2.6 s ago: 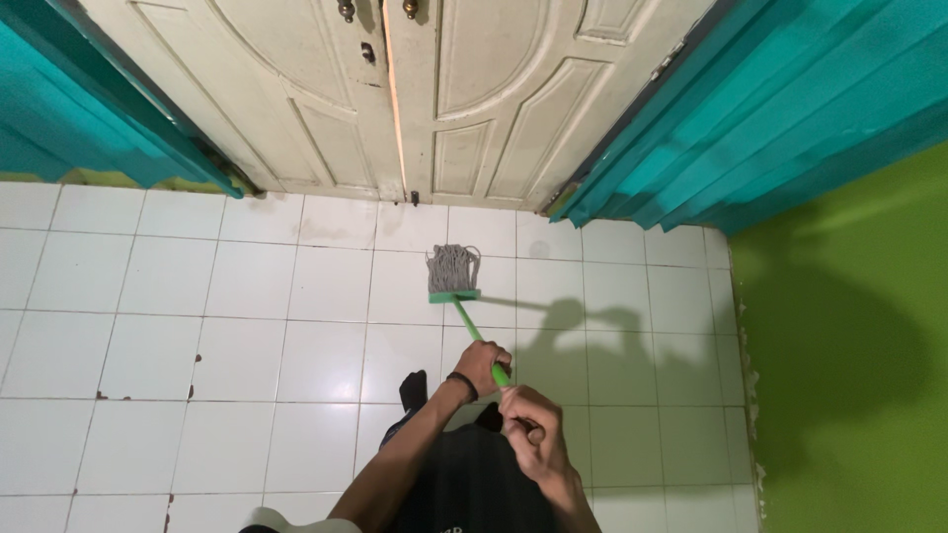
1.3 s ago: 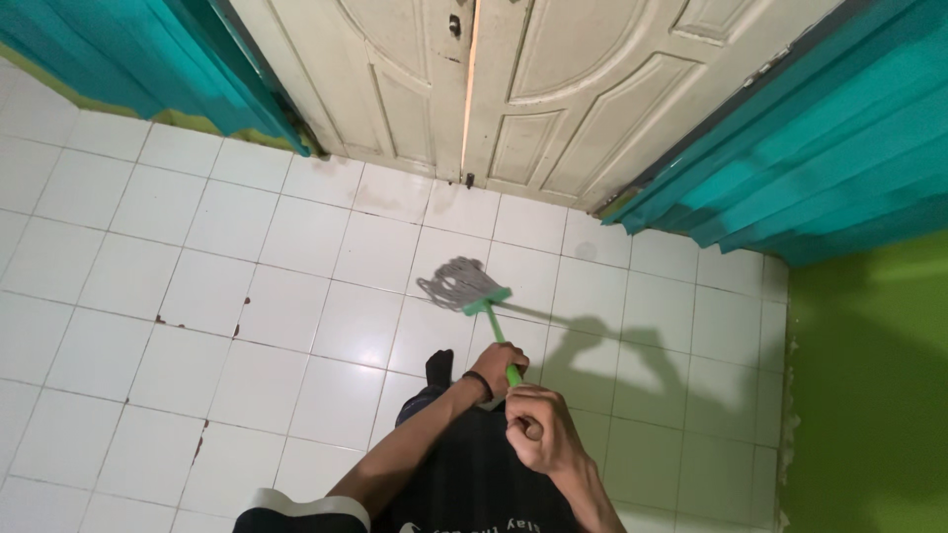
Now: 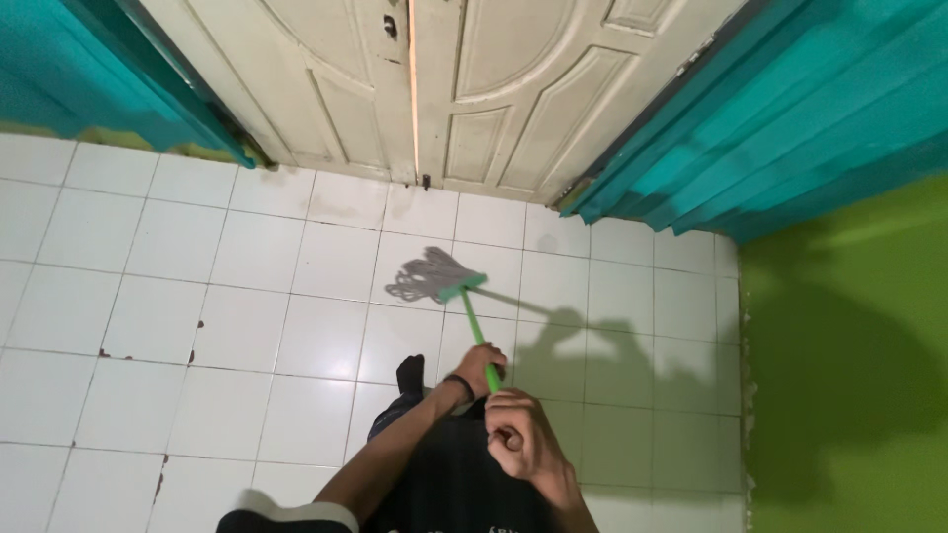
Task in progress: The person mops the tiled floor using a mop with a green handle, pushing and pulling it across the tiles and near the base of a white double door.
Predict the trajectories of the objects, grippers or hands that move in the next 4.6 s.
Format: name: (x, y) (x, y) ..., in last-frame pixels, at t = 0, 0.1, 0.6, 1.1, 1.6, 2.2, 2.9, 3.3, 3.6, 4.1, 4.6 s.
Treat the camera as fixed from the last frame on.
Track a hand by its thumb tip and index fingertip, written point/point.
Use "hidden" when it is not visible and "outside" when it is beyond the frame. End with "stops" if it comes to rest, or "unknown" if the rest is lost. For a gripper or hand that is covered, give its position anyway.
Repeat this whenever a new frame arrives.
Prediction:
string mop with green handle: (472, 318) (491, 329) (469, 330) (415, 305) (484, 329) (467, 313) (493, 339) (478, 337) (472, 298) (491, 324) (484, 344)
left hand: (498, 375)/(492, 374) (511, 386)/(506, 381) (501, 386)/(492, 380) (446, 363)/(448, 361) (516, 393)/(511, 383) (506, 381)/(483, 375) (529, 404)/(513, 396) (509, 396)/(501, 390) (492, 362)/(478, 359) (523, 385)/(499, 382) (504, 402)/(506, 393)
right hand: (495, 439)/(506, 434) (501, 441)/(514, 437) (497, 437)/(508, 431) (464, 428)/(469, 423) (509, 439)/(529, 439) (495, 425)/(507, 426) (513, 431)/(540, 439) (500, 422)/(515, 431) (475, 407)/(490, 417) (497, 413)/(519, 426) (493, 406)/(524, 429)

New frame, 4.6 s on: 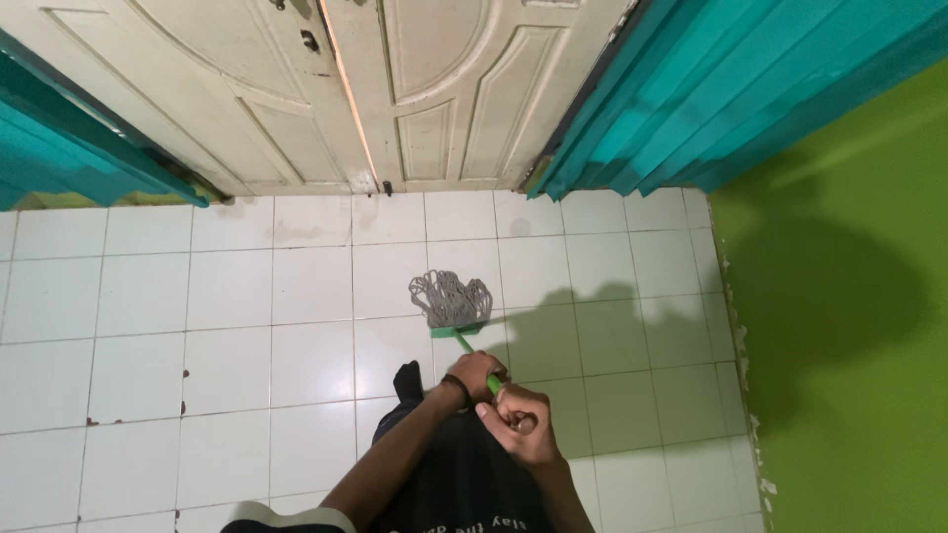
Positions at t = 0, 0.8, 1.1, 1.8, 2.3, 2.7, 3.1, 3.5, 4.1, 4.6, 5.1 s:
string mop with green handle: (464, 343) (467, 316) (474, 357) (465, 321) (486, 303) (529, 346) (538, 334) (534, 303) (497, 339) (403, 316) (378, 314)
left hand: (498, 395)/(499, 385) (502, 370)/(487, 373) (509, 399)/(507, 397) (489, 383)/(486, 381) (516, 361)/(499, 361) (551, 406)/(544, 399) (541, 399)/(546, 399) (540, 357)/(534, 357) (526, 385)/(522, 380) (449, 372)/(447, 373) (439, 363)/(429, 365)
right hand: (481, 406)/(515, 422) (471, 411)/(506, 425) (485, 416)/(521, 425) (496, 432)/(505, 430) (500, 423)/(508, 421) (552, 433)/(551, 423) (567, 437)/(567, 436) (553, 406)/(562, 406) (547, 421)/(552, 415) (450, 437)/(463, 432) (419, 436)/(433, 428)

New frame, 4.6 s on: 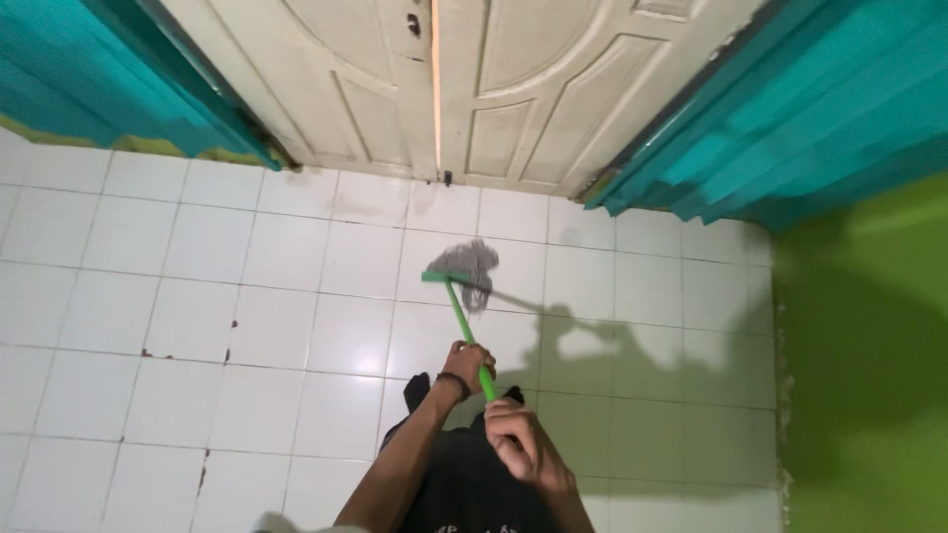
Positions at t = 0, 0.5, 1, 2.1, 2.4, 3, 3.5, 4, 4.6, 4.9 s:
string mop with green handle: (459, 314) (437, 307) (411, 335) (482, 339) (513, 359) (429, 310) (447, 312) (450, 333) (395, 251) (360, 217)
left hand: (487, 378)/(486, 379) (481, 368)/(471, 367) (467, 380)/(460, 381) (511, 399)/(499, 397) (524, 430)/(519, 425) (473, 371)/(471, 369) (493, 367)/(475, 366) (489, 383)/(489, 385) (447, 295)/(442, 301) (415, 272)/(416, 271)
right hand: (494, 444)/(507, 442) (464, 436)/(478, 431) (450, 420)/(465, 417) (464, 428)/(473, 434) (480, 447)/(487, 450) (466, 441)/(479, 431) (491, 440)/(501, 432) (520, 461)/(530, 451) (434, 341)/(442, 337) (374, 310)/(386, 309)

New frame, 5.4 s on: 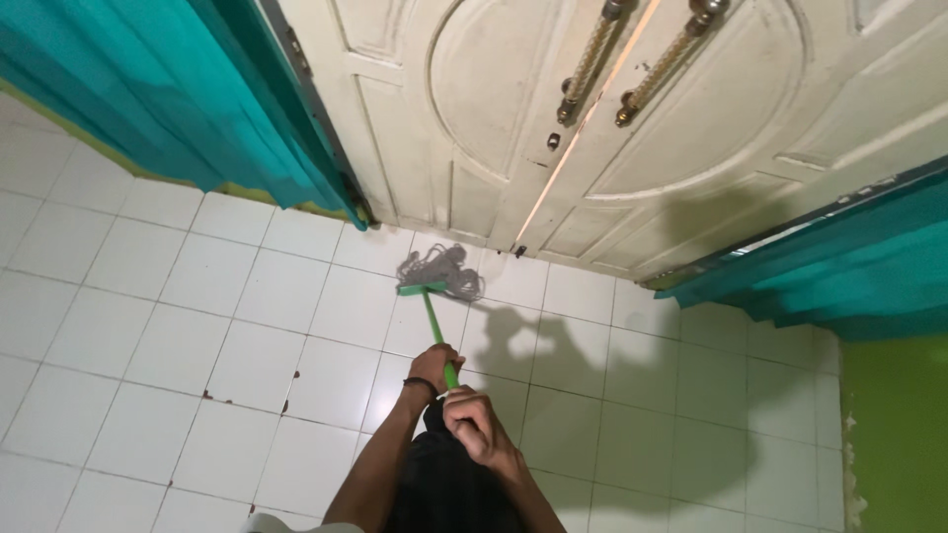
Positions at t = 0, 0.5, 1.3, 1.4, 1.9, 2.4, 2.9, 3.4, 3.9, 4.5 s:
string mop with green handle: (434, 320) (507, 314) (386, 269) (381, 271) (449, 297) (432, 306) (355, 273) (349, 281) (431, 293) (395, 292)
left hand: (463, 360)/(453, 367) (526, 360)/(512, 362) (424, 329)/(412, 329) (422, 328)/(410, 328) (470, 358)/(456, 358) (450, 369)/(444, 370) (398, 328)/(393, 329) (405, 334)/(398, 332) (472, 345)/(458, 346) (437, 345)/(429, 347)
right hand: (459, 434)/(466, 429) (496, 405)/(507, 406) (392, 378)/(400, 375) (387, 373)/(397, 375) (410, 386)/(420, 393) (409, 422)/(420, 418) (375, 379)/(384, 375) (381, 383)/(392, 378) (422, 384)/(429, 386) (404, 395)/(417, 390)

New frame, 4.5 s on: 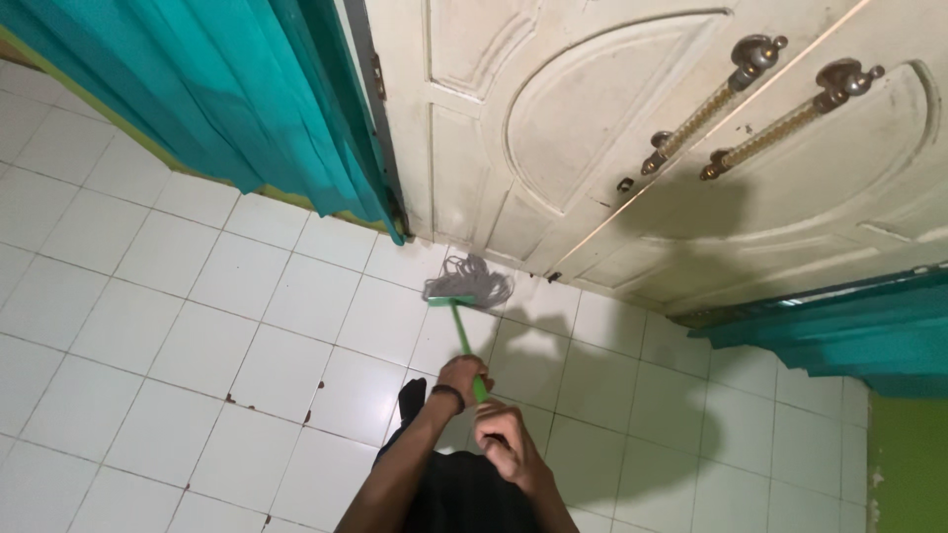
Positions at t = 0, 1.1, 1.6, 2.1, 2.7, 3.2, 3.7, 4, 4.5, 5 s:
string mop with green handle: (461, 330) (422, 284) (504, 321) (470, 340) (431, 319) (519, 330) (497, 351) (487, 349) (488, 333) (466, 358)
left hand: (489, 383)/(480, 383) (466, 321)/(453, 329) (524, 363)/(507, 365) (495, 385)/(481, 390) (466, 357)/(458, 362) (537, 374)/(518, 376) (537, 409)/(515, 414) (514, 395)/(500, 400) (516, 386)/(503, 385) (497, 403)/(494, 399)
right hand: (485, 448)/(495, 441) (459, 377)/(466, 381) (486, 397)/(488, 401) (480, 433)/(485, 434) (479, 410)/(485, 417) (506, 414)/(507, 417) (538, 474)/(540, 473) (516, 455)/(519, 458) (514, 430)/(513, 434) (510, 431)/(510, 440)

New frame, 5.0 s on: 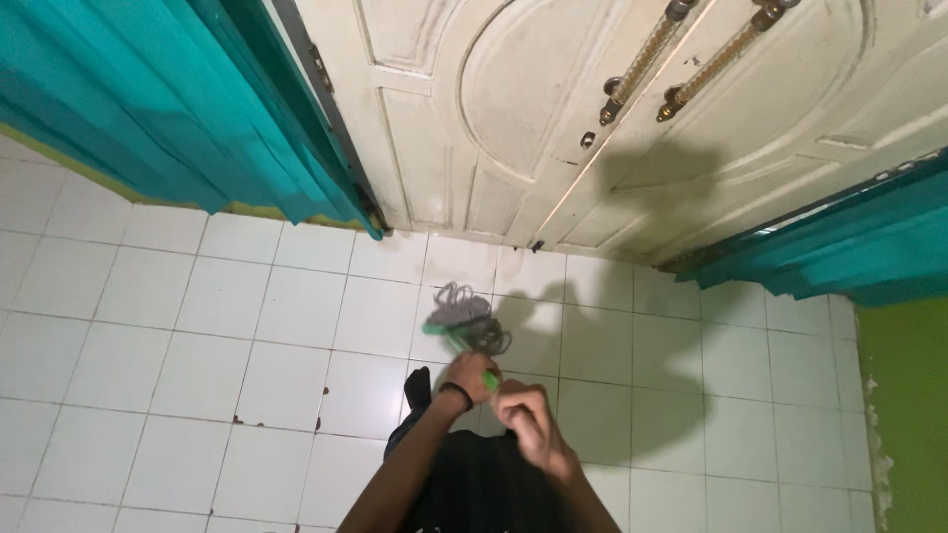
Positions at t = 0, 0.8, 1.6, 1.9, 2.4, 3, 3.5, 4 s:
string mop with green handle: (459, 342) (418, 287) (507, 304) (469, 295) (420, 290) (510, 300) (471, 315) (395, 307)
left hand: (499, 380)/(496, 376) (463, 319)/(451, 323) (524, 350)/(514, 352) (498, 343)/(490, 346) (468, 330)/(460, 335) (534, 353)/(517, 354) (503, 364)/(494, 364) (439, 352)/(432, 356)
right hand: (511, 407)/(513, 416) (464, 368)/(470, 375) (502, 394)/(510, 392) (493, 402)/(502, 399) (485, 392)/(489, 390) (511, 404)/(518, 402) (510, 424)/(515, 416) (456, 412)/(466, 409)

